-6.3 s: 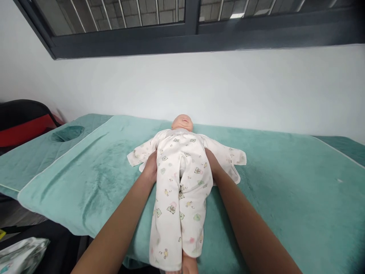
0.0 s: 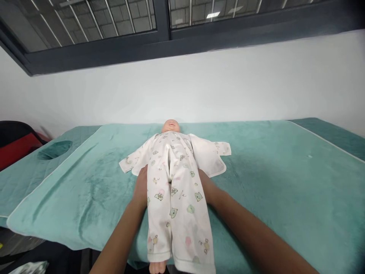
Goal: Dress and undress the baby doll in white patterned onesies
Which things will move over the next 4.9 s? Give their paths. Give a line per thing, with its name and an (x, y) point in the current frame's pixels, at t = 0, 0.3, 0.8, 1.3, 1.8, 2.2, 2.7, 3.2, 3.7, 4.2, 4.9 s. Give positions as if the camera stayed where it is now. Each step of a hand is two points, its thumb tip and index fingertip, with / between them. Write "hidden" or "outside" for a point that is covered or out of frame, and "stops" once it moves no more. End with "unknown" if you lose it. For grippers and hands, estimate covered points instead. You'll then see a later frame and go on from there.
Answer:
white patterned baby shirt: (197, 151) (197, 151) (197, 151) (195, 154) (182, 148) (164, 161) (172, 159) (170, 156) (171, 159) stops
right hand: (180, 184)/(179, 185) (183, 180)/(178, 180) (208, 194)/(196, 201) (222, 164)/(221, 159) (195, 141)/(199, 147) (182, 152)/(182, 158) (173, 135)/(178, 140) (173, 132)/(173, 136) (171, 135)/(171, 134) (176, 136)/(175, 134) (174, 136)/(174, 136)

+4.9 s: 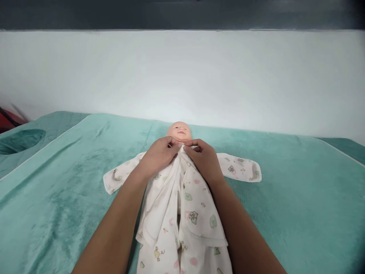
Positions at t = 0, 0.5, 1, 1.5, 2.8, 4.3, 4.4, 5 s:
left hand: (181, 146)/(179, 152) (179, 151)/(177, 154) (187, 166)/(182, 166) (183, 158)/(183, 162) (185, 157)/(180, 159) (177, 166)/(178, 159) (177, 166)/(179, 158) (177, 162)/(180, 150)
right hand: (186, 149)/(186, 147) (184, 150)/(190, 153) (185, 162)/(191, 169) (186, 156)/(189, 167) (182, 165)/(184, 156) (183, 163)/(184, 156) (183, 164)/(184, 156) (182, 165)/(185, 159)

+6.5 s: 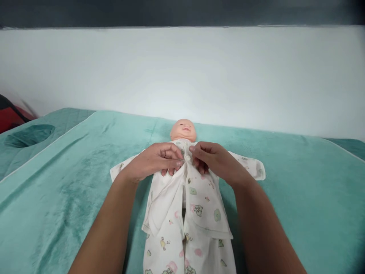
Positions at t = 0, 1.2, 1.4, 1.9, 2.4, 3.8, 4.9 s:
white patterned baby shirt: (185, 183) (185, 187) (185, 189) (186, 192) (185, 189) stops
left hand: (183, 163)/(182, 162) (189, 186)/(186, 187) (191, 188)/(188, 189) (194, 186)/(193, 189) (193, 183)/(189, 186) (192, 186)/(187, 181) (190, 183)/(190, 180)
right hand: (190, 150)/(198, 164) (193, 179)/(199, 182) (195, 184)/(207, 191) (200, 182)/(206, 189) (199, 174)/(209, 184) (188, 191)/(194, 184) (192, 187)/(194, 181)

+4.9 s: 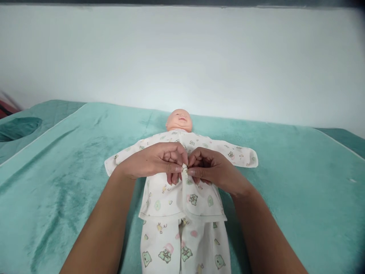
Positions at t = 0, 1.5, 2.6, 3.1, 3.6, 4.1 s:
left hand: (185, 169)/(186, 166) (175, 145)/(187, 150) (172, 139)/(187, 133) (170, 140)/(186, 133) (170, 140)/(184, 134) (169, 140)/(182, 133)
right hand: (188, 173)/(190, 168) (201, 145)/(193, 150) (189, 152)/(188, 134) (186, 145)/(180, 133) (191, 143)/(184, 142) (188, 144)/(179, 138)

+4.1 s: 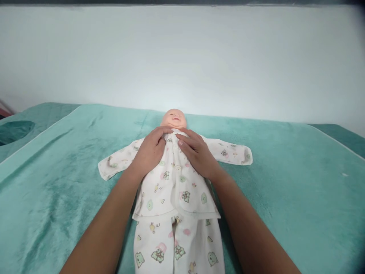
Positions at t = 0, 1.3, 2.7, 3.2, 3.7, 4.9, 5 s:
white patterned baby shirt: (176, 173) (177, 173) (175, 174) (175, 174) (175, 174) (191, 143) (191, 143)
white patterned baby pants: (177, 245) (177, 245) (177, 267) outside hidden (190, 222) (190, 222)
left hand: (162, 139)/(175, 132) (163, 139)/(178, 134) outside outside unknown
right hand: (181, 142)/(173, 138) (183, 142)/(179, 139) outside unknown

